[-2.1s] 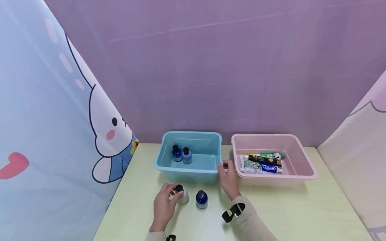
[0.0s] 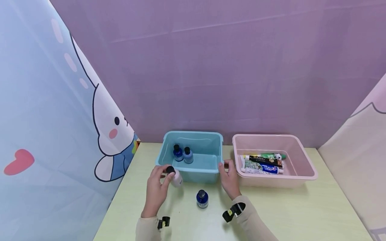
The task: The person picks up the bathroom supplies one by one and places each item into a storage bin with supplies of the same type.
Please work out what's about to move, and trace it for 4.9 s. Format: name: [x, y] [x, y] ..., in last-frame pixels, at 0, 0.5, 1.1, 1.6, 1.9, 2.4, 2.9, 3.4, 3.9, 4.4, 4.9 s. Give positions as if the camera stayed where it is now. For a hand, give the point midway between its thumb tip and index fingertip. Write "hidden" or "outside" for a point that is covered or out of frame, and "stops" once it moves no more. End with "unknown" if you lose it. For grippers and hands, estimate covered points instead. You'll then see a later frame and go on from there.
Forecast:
pale pink bottle with black cap: [175, 176] [174, 173] [173, 168] [173, 161] [172, 157] [174, 154] stops
left hand: [171, 170] [171, 166] [169, 161] [169, 153] [170, 149] [172, 147] [173, 146] [173, 146] [173, 147] stops

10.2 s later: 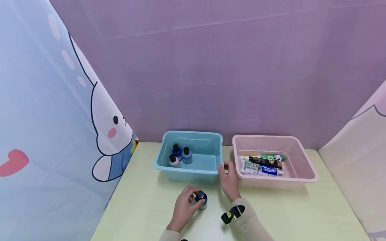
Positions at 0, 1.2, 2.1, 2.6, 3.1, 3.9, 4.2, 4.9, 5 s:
dark blue bottle with black cap: [201, 199] [201, 197] [195, 188] [194, 186] [194, 183] [194, 178] [193, 174] [191, 168] [191, 166]
left hand: [202, 196] [199, 190] [192, 180] [191, 178] [192, 177] [191, 170] [191, 167] [189, 160] [189, 159]

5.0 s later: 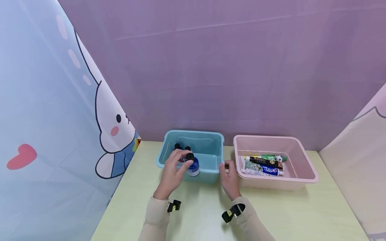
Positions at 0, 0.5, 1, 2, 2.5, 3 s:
dark blue bottle with black cap: [193, 165] [193, 160] [193, 158] [196, 150] stops
left hand: [191, 158] [192, 153] [194, 150] [197, 143] stops

